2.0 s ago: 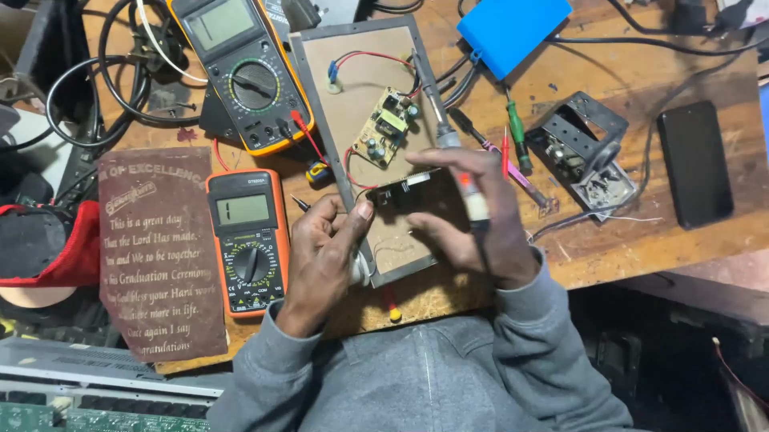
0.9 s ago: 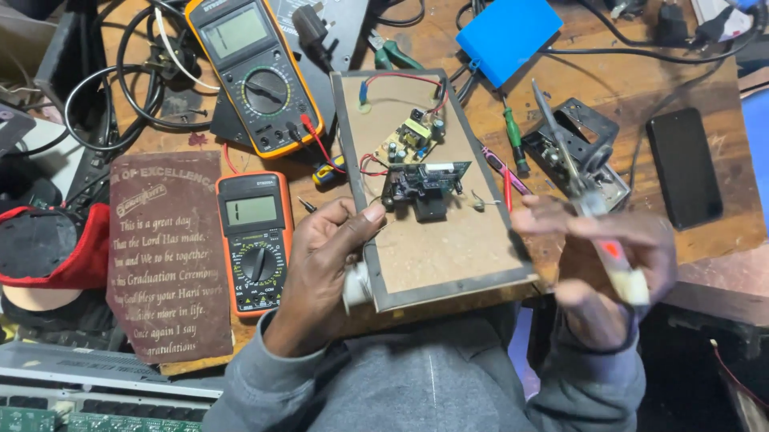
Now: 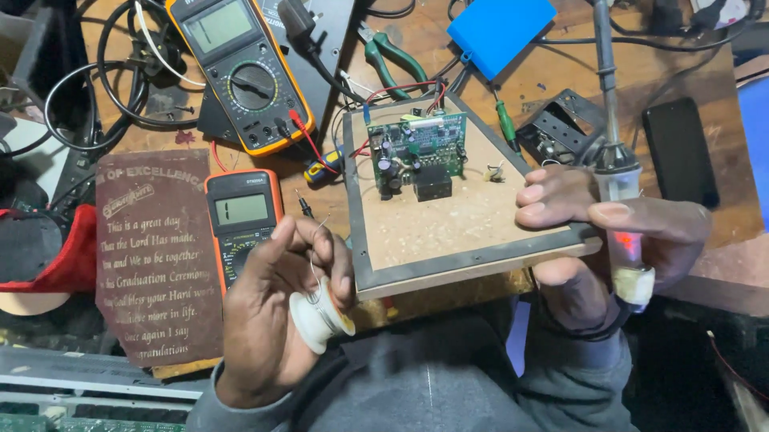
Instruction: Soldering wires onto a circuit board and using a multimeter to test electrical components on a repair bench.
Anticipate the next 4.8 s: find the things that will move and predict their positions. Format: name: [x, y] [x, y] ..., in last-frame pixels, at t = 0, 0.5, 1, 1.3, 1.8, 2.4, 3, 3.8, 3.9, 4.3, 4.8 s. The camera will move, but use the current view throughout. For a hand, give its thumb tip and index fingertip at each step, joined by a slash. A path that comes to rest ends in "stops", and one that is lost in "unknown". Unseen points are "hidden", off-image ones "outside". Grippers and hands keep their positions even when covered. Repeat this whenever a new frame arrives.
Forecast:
wooden panel with circuit boards: [454, 198] [452, 186] [454, 185] [455, 181] [520, 83] [501, 69] [531, 21] outside outside outside [595, 0]
soldering iron: [615, 160] [619, 137] [617, 131] [603, 125] outside outside outside [695, 175] [690, 193] [675, 258] [634, 233]
white spool of solder wire: [321, 316] [309, 315] [304, 299] [285, 264] [388, 236] [404, 223] [340, 232] hidden hidden hidden hidden
left hand: [284, 224]/[325, 261] [296, 247]/[316, 241] [304, 237]/[307, 248] [285, 204]/[287, 216] [393, 164]/[389, 175] [407, 155]/[401, 163] [391, 191]/[383, 200] [449, 155]/[429, 161] [450, 152]/[431, 161] [476, 149]/[457, 159] [476, 146]/[460, 155]
right hand: [543, 270]/[611, 212] [564, 267]/[605, 190] [572, 263]/[605, 188] [578, 248]/[595, 183] [695, 6]/outside [450, 244]/[688, 2] [605, 52]/outside outside/[762, 42] unknown

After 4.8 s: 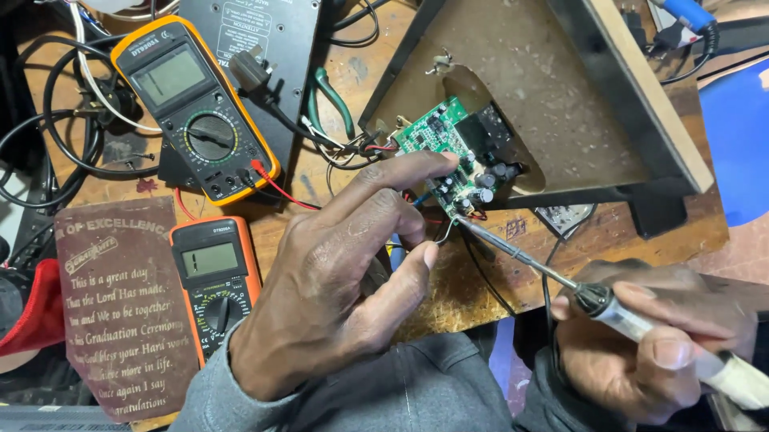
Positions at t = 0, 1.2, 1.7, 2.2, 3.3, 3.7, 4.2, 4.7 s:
wooden panel with circuit boards: [535, 102] [509, 78] [493, 76] [480, 43] [475, 35] stops
soldering iron: [595, 299] [565, 286] [538, 289] [527, 272] [530, 269] [525, 273] [520, 271] [517, 269]
left hand: [425, 244]/[411, 250] [405, 223]/[383, 236] [374, 216]/[356, 224] [364, 197]/[341, 202] [364, 195]/[348, 199] [362, 196]/[349, 202] [363, 193]/[352, 200] [365, 187]/[352, 189]
right hand: [666, 330]/[625, 299] [623, 319]/[601, 272] [584, 341]/[574, 280] [567, 329]/[559, 268] [572, 328]/[562, 258] [568, 331]/[558, 264] [558, 332]/[551, 274] [549, 327]/[548, 278]

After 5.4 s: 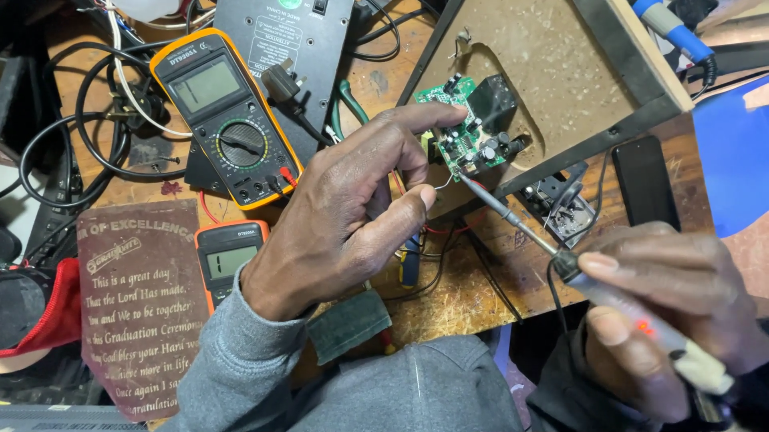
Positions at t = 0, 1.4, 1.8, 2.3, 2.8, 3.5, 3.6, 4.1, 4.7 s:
soldering iron: [566, 265] [582, 258] [583, 255] [583, 251] [601, 214] [608, 197] [609, 197] [626, 198] [742, 13]
left hand: [420, 193]/[406, 199] [454, 163]/[447, 136] [452, 162]/[439, 136] [453, 163]/[438, 137] [452, 163]/[439, 138] [451, 159]/[443, 138] [451, 159]/[445, 137] [451, 158]/[443, 136] [426, 166]/[430, 145]
right hand: [612, 316]/[609, 261] [625, 306]/[611, 249] [635, 295]/[618, 245] [638, 294]/[614, 240] [660, 247]/[625, 205] [670, 201]/[643, 179] [671, 199]/[646, 178] [665, 205]/[655, 184] [617, 103]/[746, 42]

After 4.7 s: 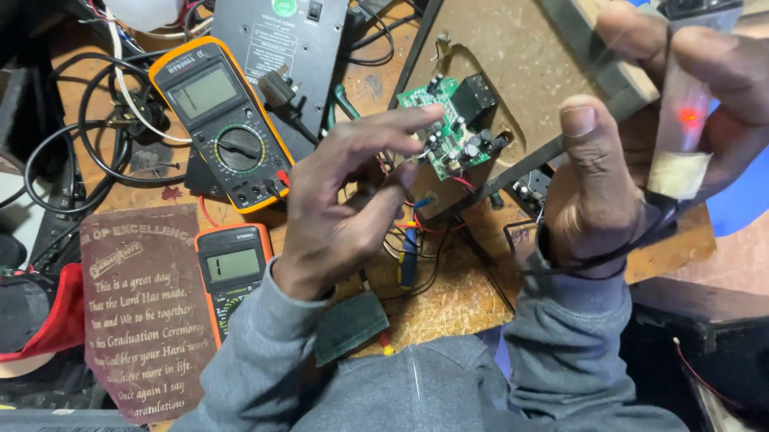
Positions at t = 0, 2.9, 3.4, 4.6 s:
wooden panel with circuit boards: [511, 72] [509, 101] [499, 69] [487, 75]
soldering iron: [699, 18] [669, 74] [690, 14] [583, 297]
white spool of solder wire: hidden hidden [351, 271] [358, 238]
left hand: [410, 168]/[412, 148] outside [407, 233]/[398, 233] [415, 201]/[404, 207]
right hand: [590, 105]/[704, 45] [539, 136]/[654, 62] [557, 105]/[666, 44] [627, 329]/[616, 294]

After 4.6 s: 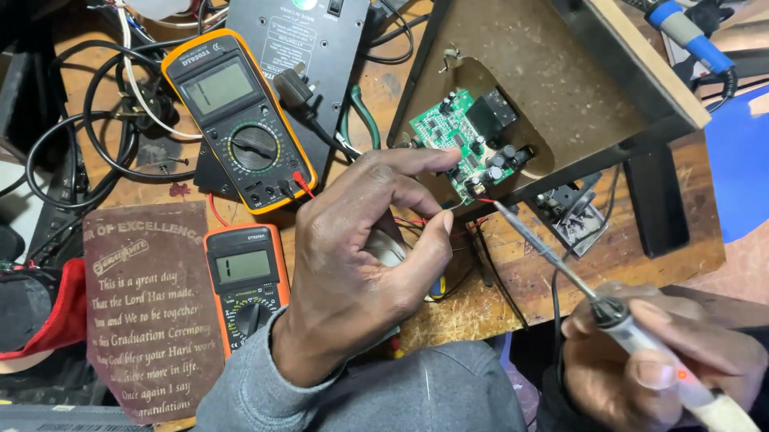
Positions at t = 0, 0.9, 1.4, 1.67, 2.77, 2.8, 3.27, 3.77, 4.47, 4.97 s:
soldering iron: [608, 312] [575, 300] [571, 301] [568, 301] [569, 302] [569, 302] [572, 302] [573, 299] [575, 305] [725, 212]
left hand: [447, 212]/[435, 218] [437, 213]/[431, 222] [437, 215]/[427, 224] [438, 216]/[428, 226] [439, 214]/[427, 224] [439, 213]/[428, 223] [434, 216]/[421, 227] [438, 213]/[424, 224] [438, 213]/[423, 227] [442, 201]/[428, 217]
right hand: [658, 349]/[640, 310] [615, 333]/[617, 300] [610, 329]/[621, 304] [609, 341]/[617, 315] [597, 345]/[601, 312] [597, 345]/[602, 312] [601, 344]/[610, 317] [599, 339]/[605, 309] [609, 348]/[615, 314] [752, 244]/[750, 216]

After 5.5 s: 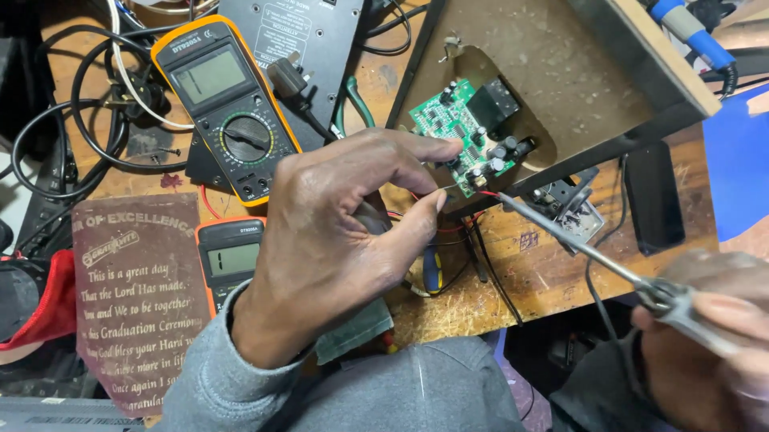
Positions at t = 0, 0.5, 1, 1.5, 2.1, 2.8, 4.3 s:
wooden panel with circuit boards: [538, 77] [530, 82] [521, 79] [517, 78] [515, 81] stops
soldering iron: [661, 298] [602, 269] [596, 263] [595, 265] [598, 269] stops
left hand: [437, 191]/[429, 204] [430, 194]/[426, 206] [425, 196]/[418, 208] [422, 196]/[415, 207] [416, 197]/[407, 212] [416, 200]/[407, 214] [410, 207]/[399, 217]
right hand: [726, 343]/[697, 305] [671, 304]/[640, 267] [669, 293]/[638, 256] [662, 289]/[633, 258] [647, 296]/[625, 277] [647, 311]/[624, 283] [651, 310]/[626, 281]

